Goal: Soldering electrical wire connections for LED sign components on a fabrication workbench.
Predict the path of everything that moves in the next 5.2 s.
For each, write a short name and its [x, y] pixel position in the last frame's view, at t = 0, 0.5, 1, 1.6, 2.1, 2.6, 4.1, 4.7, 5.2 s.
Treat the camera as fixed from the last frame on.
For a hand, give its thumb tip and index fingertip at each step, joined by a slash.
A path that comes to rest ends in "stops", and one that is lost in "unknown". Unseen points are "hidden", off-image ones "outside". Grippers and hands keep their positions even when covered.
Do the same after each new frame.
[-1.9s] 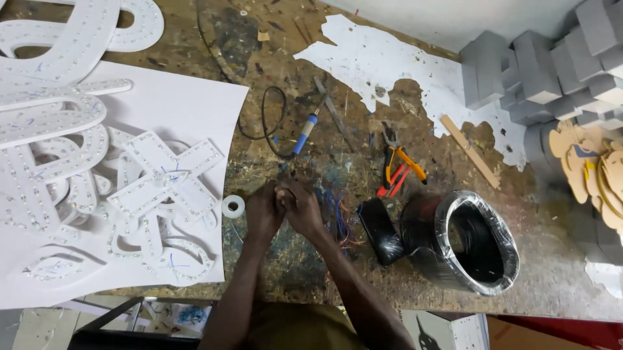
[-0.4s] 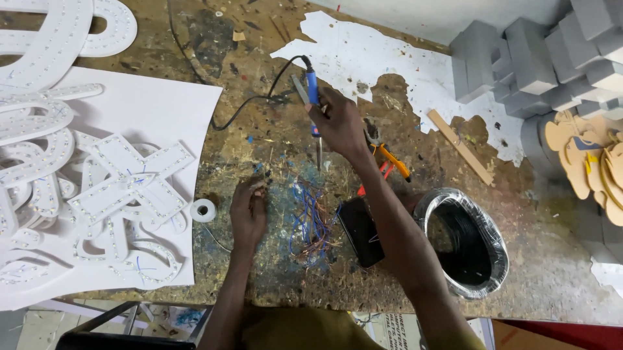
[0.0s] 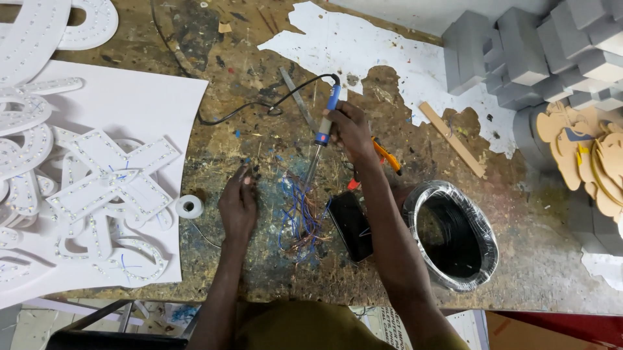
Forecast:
blue soldering iron: [323, 134] [332, 148] [343, 157] [337, 151] [340, 146] [327, 171] [307, 188] [305, 190] [301, 190]
short thin copper-colored wire: hidden hidden [301, 199] [293, 205] [303, 185] [246, 204] [240, 184] stops
left hand: [244, 181]/[245, 164] [239, 196]/[225, 182] [288, 197]/[291, 192] [277, 196]/[268, 196] [302, 186]/[298, 186] [238, 197]/[231, 196] [233, 181]/[230, 184] stops
right hand: [327, 113]/[324, 116] [341, 129]/[337, 130] [356, 145]/[351, 146] [359, 151]/[352, 150] [345, 173]/[354, 157] [335, 185]/[339, 182] [329, 189]/[328, 185] [327, 190]/[324, 185] [323, 192]/[322, 187]

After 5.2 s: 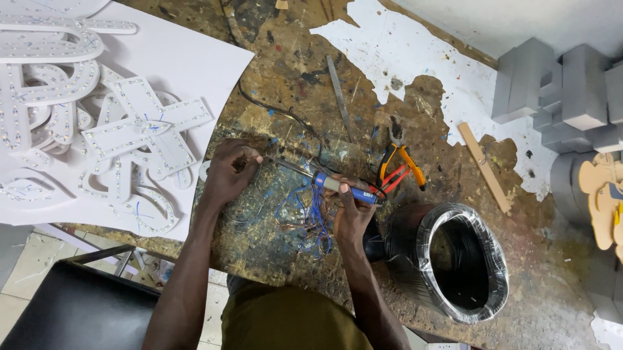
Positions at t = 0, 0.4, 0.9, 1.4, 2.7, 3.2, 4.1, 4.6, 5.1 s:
blue soldering iron: [322, 181] [322, 181] [323, 181] [320, 180] [319, 179] [318, 178] [323, 179] [347, 174] [352, 175]
short thin copper-colored wire: [262, 160] [262, 161] [262, 161] [261, 160] [260, 159] [260, 159] [260, 160] [270, 131] [266, 136]
left hand: [261, 154]/[259, 156] [261, 155]/[261, 155] [261, 155]/[260, 157] [261, 155]/[259, 158] [258, 154]/[256, 157] [257, 153]/[255, 155] [258, 154]/[257, 156] [269, 124]/[264, 124] [258, 126]/[256, 117]
right hand: [344, 187]/[343, 183] [344, 188]/[343, 182] [344, 188]/[343, 183] [342, 187]/[340, 182] [341, 185]/[340, 180] [340, 184]/[340, 180] [346, 186]/[345, 181] [371, 181]/[369, 179] [375, 181]/[372, 178]

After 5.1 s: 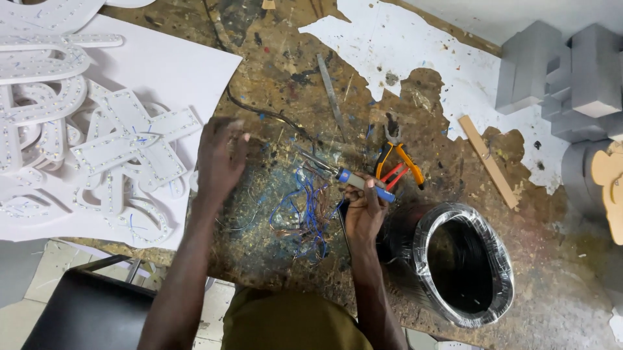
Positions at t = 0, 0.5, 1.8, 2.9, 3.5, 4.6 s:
blue soldering iron: [346, 177] [357, 178] [331, 182] [313, 186] [312, 186] [330, 181]
short thin electrical wire: hidden [306, 174] [248, 176] [249, 171] [249, 171] [225, 145]
left hand: [245, 132]/[244, 123] [301, 170]/[296, 173] [244, 170]/[245, 173] [245, 166]/[247, 167] [245, 165]/[248, 166] [218, 149]/[220, 150]
right hand: [370, 182]/[366, 180] [383, 184]/[377, 179] [357, 187]/[354, 183] [335, 190]/[334, 186] [334, 190]/[333, 187] [357, 187]/[354, 184]

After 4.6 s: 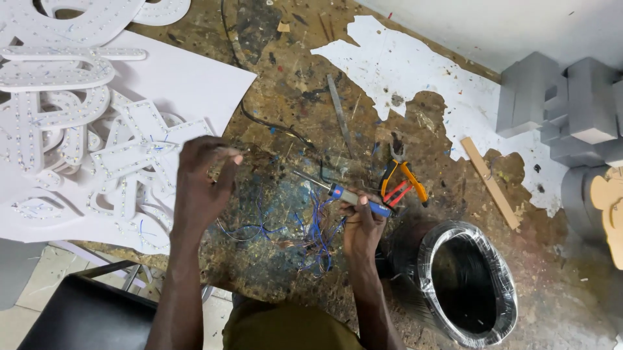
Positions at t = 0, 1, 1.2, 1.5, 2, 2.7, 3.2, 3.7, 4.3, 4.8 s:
blue soldering iron: [338, 192] [348, 194] [346, 194] [348, 198] [353, 204] [322, 199] [313, 192] [311, 192] [314, 196] [316, 195]
short thin electrical wire: [241, 153] [265, 156] hidden hidden hidden hidden hidden hidden hidden hidden
left hand: [235, 156]/[237, 157] [265, 147]/[264, 141] [237, 159]/[241, 156] [249, 202]/[253, 197] [264, 191]/[260, 194] [256, 176]/[251, 174] [253, 180]/[253, 175] [255, 181]/[255, 177] [253, 181]/[256, 172] [254, 178]/[258, 173]
right hand: [364, 199]/[361, 196] [373, 200]/[369, 197] [373, 201]/[370, 199] [374, 204]/[369, 201] [378, 211]/[374, 207] [344, 203]/[344, 200] [334, 196]/[334, 193] [334, 196]/[332, 192] [335, 198]/[333, 194] [338, 199]/[337, 196]

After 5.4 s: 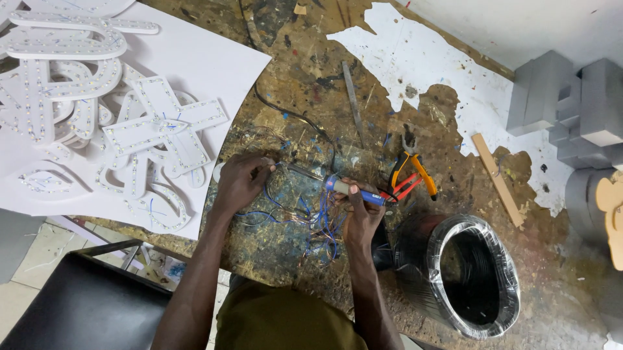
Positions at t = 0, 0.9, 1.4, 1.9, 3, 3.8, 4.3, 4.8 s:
blue soldering iron: [333, 184] [336, 186] [335, 189] [343, 188] [319, 184] [354, 177] [336, 180] [342, 193]
short blue wire: [269, 192] [268, 194] [269, 194] [268, 188] [284, 202] [281, 127] [260, 131] [260, 131]
left hand: [272, 162]/[273, 159] [274, 164]/[276, 163] [275, 167]/[275, 164] [267, 161]/[271, 158] [263, 195]/[264, 193] [288, 142]/[284, 142] [230, 173]/[232, 171] [274, 228]/[271, 234]
right hand: [353, 189]/[351, 184] [358, 191]/[359, 184] [359, 193]/[363, 187] [366, 194]/[365, 190] [300, 208]/[297, 206] [352, 207]/[344, 196] [365, 201]/[345, 203] [373, 211]/[353, 215]

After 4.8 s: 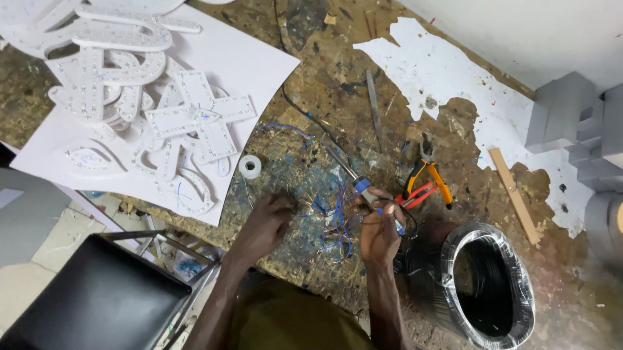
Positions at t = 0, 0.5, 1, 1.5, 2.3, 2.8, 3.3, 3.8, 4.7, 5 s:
blue soldering iron: [363, 188] [370, 193] [366, 190] [347, 194] [345, 191] [344, 192] [345, 192] [344, 191] [373, 190] [379, 195]
short thin brown wire: [297, 204] [305, 206] [292, 167] [295, 163] [296, 165] [296, 166] [296, 166] [296, 165] [310, 141] hidden
left hand: [294, 217]/[291, 223] [301, 231]/[296, 234] [289, 165]/[290, 165] [294, 164]/[292, 162] [298, 165]/[294, 163] [293, 167]/[292, 164] [293, 170]/[291, 165] [295, 165]/[293, 163] [311, 141]/[306, 140] [306, 143]/[314, 140]
right hand: [393, 207]/[372, 210] [396, 214]/[379, 216] [382, 205]/[381, 197] [364, 201]/[365, 197] [358, 198]/[358, 197] [361, 199]/[361, 198] [358, 197]/[358, 195] [357, 198]/[357, 195] [393, 200]/[392, 199] [401, 203]/[397, 200]

